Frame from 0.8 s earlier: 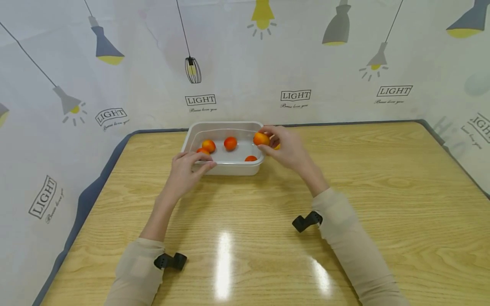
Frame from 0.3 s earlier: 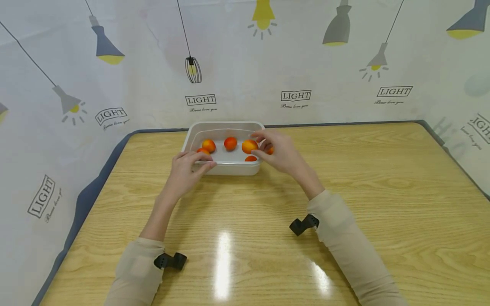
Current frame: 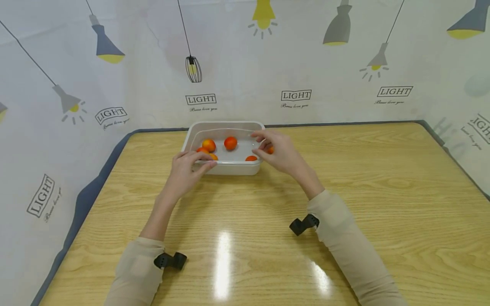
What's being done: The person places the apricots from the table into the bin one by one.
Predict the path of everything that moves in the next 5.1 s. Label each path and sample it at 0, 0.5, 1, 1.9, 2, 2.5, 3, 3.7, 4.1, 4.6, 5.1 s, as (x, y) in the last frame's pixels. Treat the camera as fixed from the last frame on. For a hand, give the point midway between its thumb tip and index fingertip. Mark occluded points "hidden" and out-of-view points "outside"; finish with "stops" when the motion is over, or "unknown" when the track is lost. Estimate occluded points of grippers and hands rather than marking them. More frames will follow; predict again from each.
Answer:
red-orange apricot: (272, 148) (272, 148) (272, 148) (272, 148) (272, 148) (273, 148) (276, 150) (277, 140) (275, 136) (269, 135) (260, 140)
right hand: (252, 145) (259, 139) (268, 135) (274, 142) (273, 143) (270, 147) (272, 149) (273, 140) (271, 137) (266, 135) (257, 142)

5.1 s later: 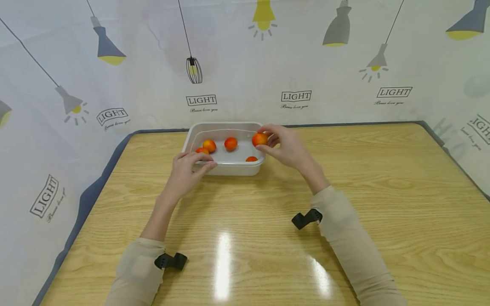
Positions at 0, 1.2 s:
red-orange apricot: (260, 140) (218, 154)

